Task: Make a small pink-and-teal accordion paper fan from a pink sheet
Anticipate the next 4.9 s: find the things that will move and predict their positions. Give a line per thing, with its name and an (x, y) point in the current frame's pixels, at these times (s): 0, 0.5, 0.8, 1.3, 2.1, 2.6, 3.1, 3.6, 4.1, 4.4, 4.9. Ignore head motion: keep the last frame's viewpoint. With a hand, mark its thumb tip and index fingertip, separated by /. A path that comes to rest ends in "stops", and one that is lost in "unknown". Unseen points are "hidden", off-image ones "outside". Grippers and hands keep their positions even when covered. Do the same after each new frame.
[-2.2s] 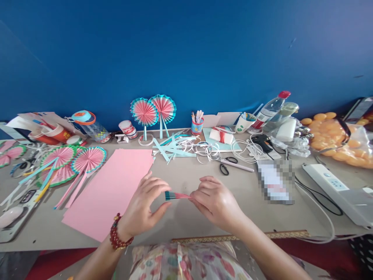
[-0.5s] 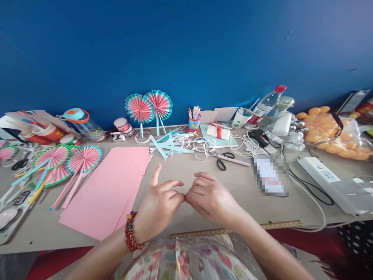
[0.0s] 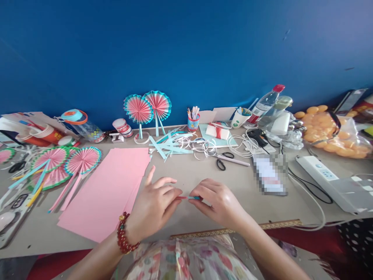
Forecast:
pink pleated paper with teal edges: (183, 198) (184, 199) (182, 196) (188, 188) (167, 193) (167, 188) (167, 189) (165, 192) (165, 192) (171, 188) (187, 186)
black-handled scissors: (219, 159) (219, 159) (219, 159) (219, 159) (219, 159) (219, 159) (219, 159) (217, 160) (217, 185) (212, 192) (209, 201)
pale pink rolled paper stick: (234, 160) (234, 160) (234, 160) (234, 160) (224, 162) (229, 177) (246, 177) (244, 167) stops
left hand: (181, 198)/(185, 197) (180, 196)/(185, 201) (173, 197)/(178, 195) (181, 190)/(191, 181) (176, 172)/(186, 177) (175, 168)/(180, 169) (175, 168)/(181, 170) (176, 170)/(183, 175) (176, 173)/(182, 179) (178, 175)/(183, 182) (190, 184)/(193, 193)
right hand: (192, 199)/(194, 199) (192, 201)/(193, 203) (194, 198)/(197, 202) (192, 191)/(197, 196) (228, 169)/(223, 168) (229, 171)/(224, 166) (241, 170)/(237, 162) (220, 165)/(224, 157) (229, 190)/(227, 188) (222, 202)/(220, 199) (204, 219)/(212, 213)

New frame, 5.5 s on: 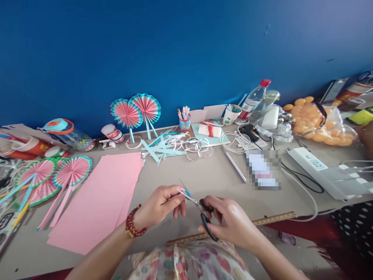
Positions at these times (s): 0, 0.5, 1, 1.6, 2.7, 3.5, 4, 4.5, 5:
pink pleated paper with teal edges: (182, 194) (182, 193) (181, 195) (181, 195) (183, 199) (184, 201) (180, 200) (163, 192) (160, 191)
black-handled scissors: (199, 206) (199, 208) (198, 209) (198, 209) (198, 211) (197, 210) (207, 197) (181, 190) (176, 190)
left hand: (186, 195)/(186, 208) (184, 195)/(183, 208) (183, 196)/(182, 209) (183, 195)/(185, 209) (185, 200)/(192, 211) (184, 200)/(193, 210) (182, 199)/(190, 204) (158, 173)/(160, 173) (152, 175)/(152, 175)
right hand: (200, 224)/(210, 216) (197, 227)/(211, 219) (199, 229)/(211, 220) (202, 224)/(211, 221) (197, 226)/(212, 222) (195, 224)/(210, 221) (199, 211)/(206, 204) (174, 203)/(176, 192) (171, 203)/(173, 195)

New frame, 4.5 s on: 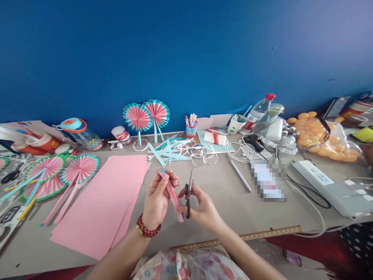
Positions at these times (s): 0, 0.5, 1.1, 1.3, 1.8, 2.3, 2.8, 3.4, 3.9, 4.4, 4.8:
pink pleated paper with teal edges: (173, 194) (169, 194) (170, 191) (171, 193) (181, 197) (179, 197) (182, 202) (182, 202) (183, 201) (183, 202) (184, 205)
black-handled scissors: (189, 194) (184, 194) (183, 188) (184, 187) (197, 189) (198, 201) (201, 215) (200, 212) (199, 214) stops
left hand: (168, 175)/(170, 176) (162, 177)/(162, 177) (175, 208)/(184, 200) (176, 203)/(184, 198) (180, 197)/(181, 204) (182, 195)/(183, 201) (184, 201)/(188, 205) (183, 202)/(188, 204) (185, 203)/(188, 206) (185, 202)/(188, 208) (186, 206)/(191, 210)
right hand: (181, 206)/(183, 196) (178, 207)/(180, 198) (179, 198)/(181, 197) (180, 198)/(183, 198) (185, 200)/(190, 192) (193, 210)/(203, 209) (199, 229)/(210, 223) (196, 228)/(208, 220) (197, 231)/(212, 225) (196, 231)/(213, 227) (198, 234)/(208, 226)

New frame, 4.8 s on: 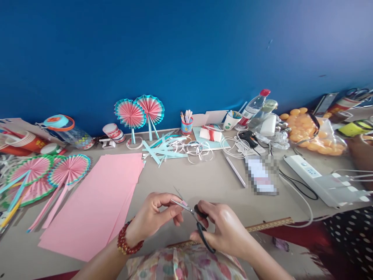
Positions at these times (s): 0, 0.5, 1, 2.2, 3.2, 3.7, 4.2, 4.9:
pink pleated paper with teal edges: (180, 205) (179, 203) (176, 199) (179, 197) (168, 196) (172, 193) (172, 201) (174, 200)
black-handled scissors: (196, 215) (195, 214) (193, 208) (197, 196) (219, 176) (221, 182) stops
left hand: (182, 206)/(187, 209) (181, 205)/(185, 210) (179, 200)/(183, 204) (181, 196)/(185, 200) (177, 197)/(179, 189) (180, 196)/(176, 190) (174, 195)/(171, 188) (161, 193)/(159, 184)
right hand: (194, 232)/(204, 224) (191, 228)/(207, 224) (189, 224)/(203, 218) (193, 203)/(207, 205) (225, 183)/(225, 178) (187, 205)/(184, 182) (178, 199)/(176, 179) (191, 196)/(192, 188)

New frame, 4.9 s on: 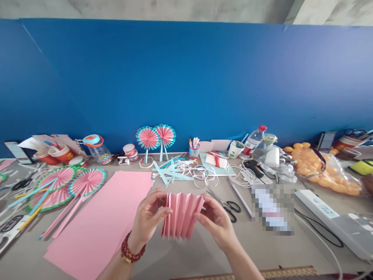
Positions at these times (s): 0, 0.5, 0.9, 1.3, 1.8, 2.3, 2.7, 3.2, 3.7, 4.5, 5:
pink pleated paper with teal edges: (182, 215) (180, 214) (181, 215) (179, 213) (179, 212) (177, 210) (177, 223) (175, 228) (181, 210) (182, 205) (182, 211)
left hand: (171, 207)/(169, 199) (164, 201)/(161, 193) (164, 208)/(161, 198) (161, 195)/(161, 194) (178, 204)/(179, 193) (188, 215)/(177, 194) (183, 226)/(187, 207) (183, 221)/(191, 225) (182, 209)/(184, 212) (182, 202)/(185, 208) (182, 208)/(187, 217)
right hand: (197, 213)/(198, 206) (199, 211)/(200, 201) (200, 208)/(200, 199) (200, 205)/(197, 195) (186, 204)/(186, 195) (178, 210)/(183, 198) (178, 208)/(187, 203) (182, 210)/(183, 187) (189, 190)/(189, 179) (186, 200)/(182, 200) (185, 207)/(182, 207)

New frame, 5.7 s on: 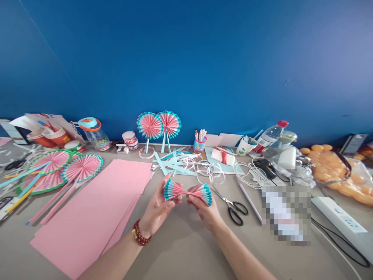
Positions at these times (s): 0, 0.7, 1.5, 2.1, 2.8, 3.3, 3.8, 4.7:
pink pleated paper with teal edges: (187, 193) (177, 190) (180, 200) (179, 201) (180, 204) (180, 204) (180, 206) (192, 205)
left hand: (173, 199)/(170, 176) (167, 189)/(164, 186) (177, 195)/(177, 195) (179, 198)/(177, 200) (181, 198)/(179, 204) (180, 200)/(179, 203) (182, 200)/(180, 205) (187, 221)/(197, 215)
right hand: (189, 195)/(190, 195) (194, 206)/(198, 172) (183, 204)/(181, 205) (179, 204)/(182, 210) (182, 201)/(183, 201) (182, 201)/(184, 201) (183, 199)/(183, 196) (192, 193)/(193, 189)

